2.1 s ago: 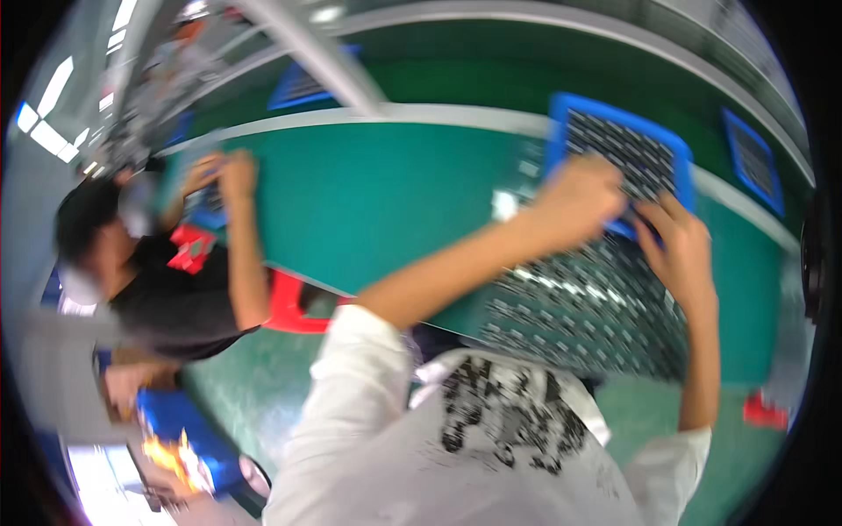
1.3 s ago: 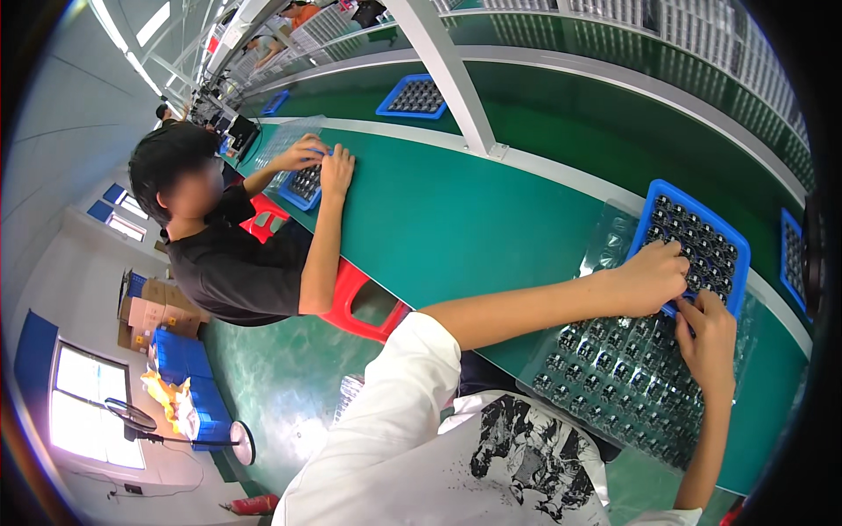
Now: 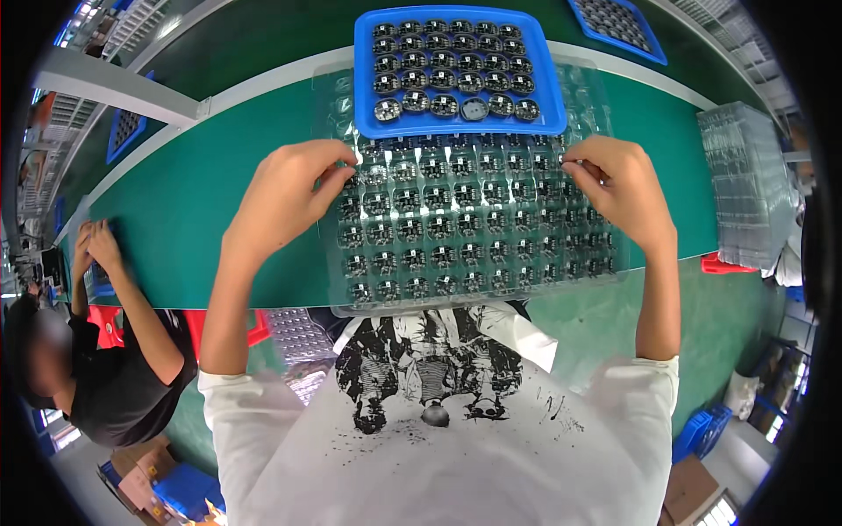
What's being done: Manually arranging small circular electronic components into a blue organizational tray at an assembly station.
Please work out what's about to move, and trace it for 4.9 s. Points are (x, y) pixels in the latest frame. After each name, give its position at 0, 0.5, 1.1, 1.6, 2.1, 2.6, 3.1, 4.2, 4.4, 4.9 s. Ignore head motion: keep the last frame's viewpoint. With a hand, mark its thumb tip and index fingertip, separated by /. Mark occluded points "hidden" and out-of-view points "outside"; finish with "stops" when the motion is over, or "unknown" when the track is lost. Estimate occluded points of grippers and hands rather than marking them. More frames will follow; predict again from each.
blue tray of round components: (455, 71) (455, 71) (455, 71) (455, 71) (455, 71) (455, 71) (455, 71) (482, 67) (475, 65) (463, 68)
small round black circuit board: hidden (564, 147) (498, 104) (469, 103) (482, 114) (481, 112) (481, 111) hidden hidden hidden
left hand: (351, 172)/(342, 173) (363, 172)/(361, 161) (370, 161)/(364, 162) (370, 155)/(364, 156) (393, 164)/(381, 169) (391, 161)/(379, 166) (389, 160)/(377, 165) (402, 102)/(389, 115) (386, 97)/(376, 91) (387, 83)/(391, 97)
right hand: (569, 160)/(579, 165) (570, 147)/(567, 135) (517, 109)/(515, 101) (488, 110)/(484, 104) (505, 118)/(502, 110) (502, 114)/(500, 108) (502, 114)/(505, 107) (591, 95)/(595, 102) (574, 87)/(575, 80) (569, 90)/(567, 59)

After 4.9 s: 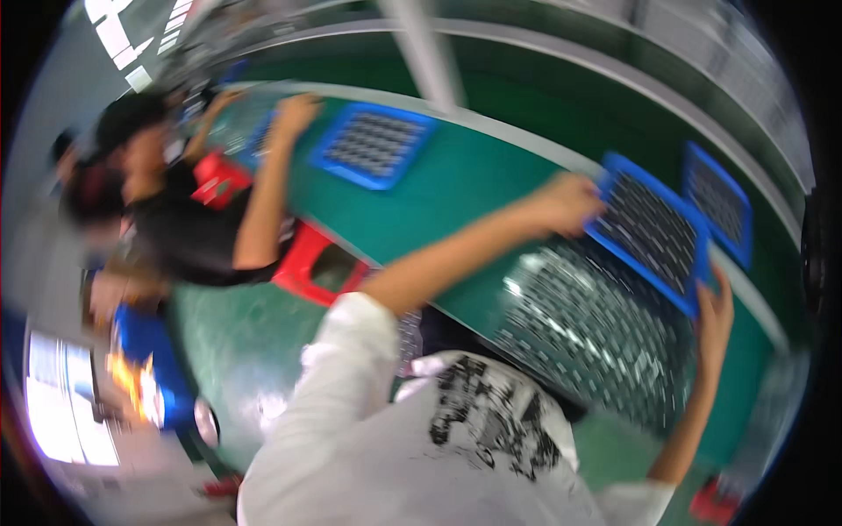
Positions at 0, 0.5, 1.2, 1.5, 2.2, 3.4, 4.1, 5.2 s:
blue tray of round components: (649, 230) (623, 267) (605, 268) stops
left hand: (602, 208)/(597, 219) (554, 229)/(550, 232) (525, 245)/(524, 230) (537, 281)/(538, 266) (550, 281)/(552, 265) (579, 299)/(577, 286) (594, 314)/(600, 295) (499, 220)/(476, 234)
right hand: (701, 285)/(712, 262) (684, 323)/(690, 310) (652, 334)/(659, 331) (599, 315)/(611, 307) (607, 314)/(615, 304) (622, 326)/(625, 319) (632, 341)/(642, 328) (658, 319)/(655, 330)

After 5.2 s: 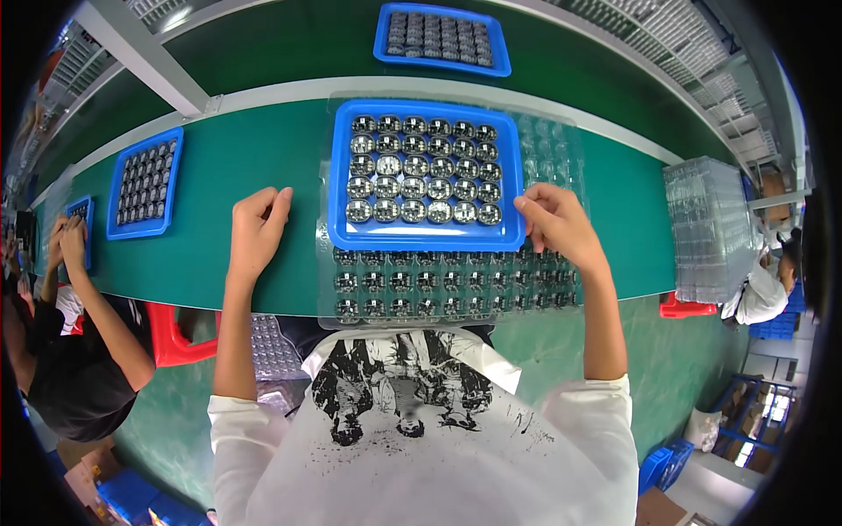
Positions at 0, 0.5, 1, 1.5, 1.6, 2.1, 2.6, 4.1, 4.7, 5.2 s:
blue tray of round components: (426, 172) (436, 169) (539, 101) (558, 64) (546, 63) (480, 45) stops
blue tray of round components: (441, 39) (441, 39) (441, 39) (417, 33) (413, 29) (402, 35) (401, 11) (443, 110) stops
small round black circuit board: hidden hidden hidden hidden hidden hidden hidden hidden (537, 193) (509, 146)
left hand: (289, 188)/(275, 216) (315, 176)/(305, 195) (331, 105)/(324, 100) (365, 41)/(357, 51) (358, 46)/(351, 53) (329, 49)/(319, 61) (304, 22)/(310, 32) (325, 133)/(319, 142) (341, 193)/(344, 180) (344, 192)/(343, 178)
right hand: (518, 198)/(521, 209) (527, 177)/(539, 190) (609, 136)/(604, 134) (611, 102)/(603, 99) (600, 101)/(592, 97) (584, 83)/(584, 96) (604, 141)/(602, 146) (554, 179)/(555, 177) (546, 200)/(544, 194) (527, 158)/(525, 150)

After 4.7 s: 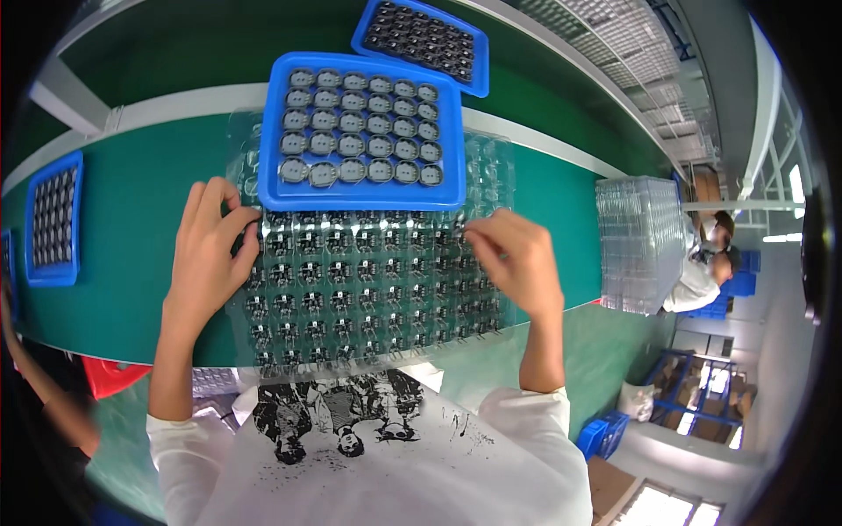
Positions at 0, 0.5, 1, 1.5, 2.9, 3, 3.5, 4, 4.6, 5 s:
small round black circuit board: (463, 231) (432, 175) stops
small round black circuit board: hidden hidden hidden (252, 239) (302, 173) stops
small round black circuit board: hidden hidden hidden (420, 229) (402, 171) stops
left hand: (247, 230)/(248, 217) (250, 230)/(247, 217) (253, 242)/(251, 231) (245, 252)/(242, 246) (291, 177)/(288, 171) stops
right hand: (472, 235)/(471, 229) (454, 186)/(453, 177) (462, 198)/(459, 182) (432, 235)/(430, 221) (420, 178)/(422, 170) (420, 178)/(422, 170) (419, 180)/(422, 173) (428, 175)/(430, 168) (422, 177)/(424, 170) (419, 180)/(420, 174)

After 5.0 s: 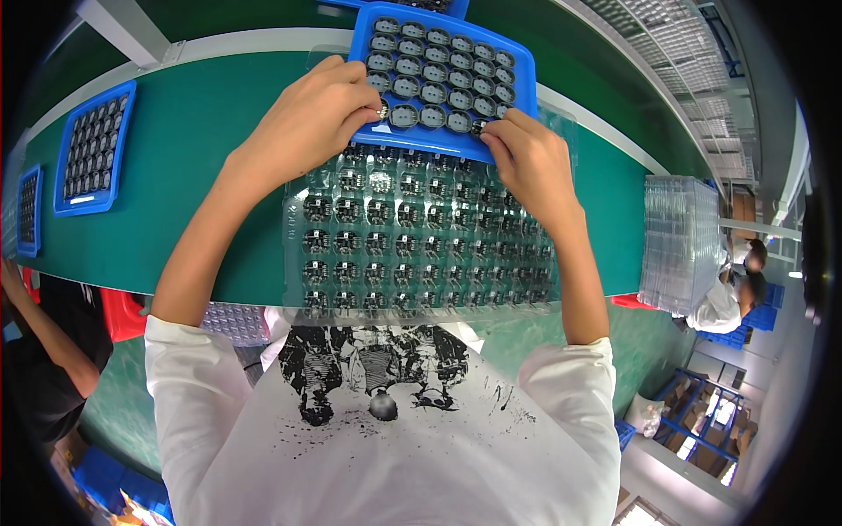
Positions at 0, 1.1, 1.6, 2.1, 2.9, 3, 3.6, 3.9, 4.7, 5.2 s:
small round black circuit board: hidden hidden (469, 201) (459, 121) (456, 123) (454, 124) hidden hidden hidden hidden
small round black circuit board: hidden hidden hidden (358, 154) (418, 119) (416, 119) hidden hidden hidden hidden
left hand: (370, 116)/(366, 111) (330, 190)/(331, 174) (355, 186)/(350, 183) (352, 188)/(344, 186) (399, 127)/(397, 122) (398, 127)/(395, 122) (410, 145)/(407, 136) (449, 129)/(442, 123) (451, 139)/(452, 131) (450, 140)/(453, 131)
right hand: (489, 138)/(491, 133) (482, 168)/(486, 156) (477, 210)/(479, 205) (467, 130)/(473, 126) (460, 134)/(465, 129) (459, 134)/(465, 129) (474, 141)/(477, 135) (472, 134)/(474, 130) (479, 135)/(480, 127) (485, 137)/(481, 127)

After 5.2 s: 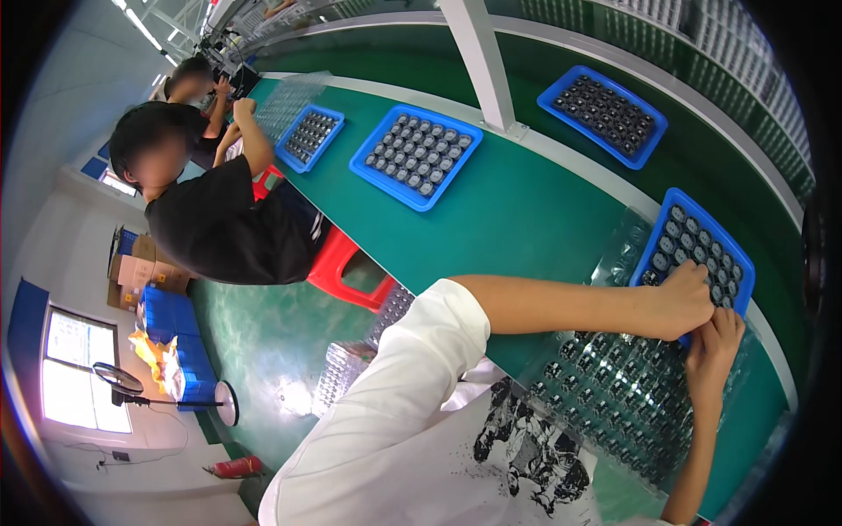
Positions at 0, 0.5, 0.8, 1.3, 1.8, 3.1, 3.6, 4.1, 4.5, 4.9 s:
small round black circuit board: hidden hidden hidden hidden (672, 356) (677, 300) stops
small round black circuit board: hidden hidden hidden hidden hidden hidden hidden (656, 356) (652, 357) (722, 318)
left hand: (677, 322)/(682, 315) (678, 307)/(682, 297) (673, 310)/(680, 298) (676, 306)/(682, 292) (606, 306)/(608, 296) (612, 312)/(606, 312) (660, 257)/(658, 251) (654, 254)/(654, 250) stops
right hand: (700, 331)/(701, 322) (693, 325)/(693, 319) (696, 325)/(694, 319) (690, 318)/(691, 315) (670, 365)/(677, 356) (678, 308)/(683, 309) (687, 324)/(695, 314) (664, 378)/(669, 371) (650, 374)/(655, 371) (729, 331)/(733, 322)

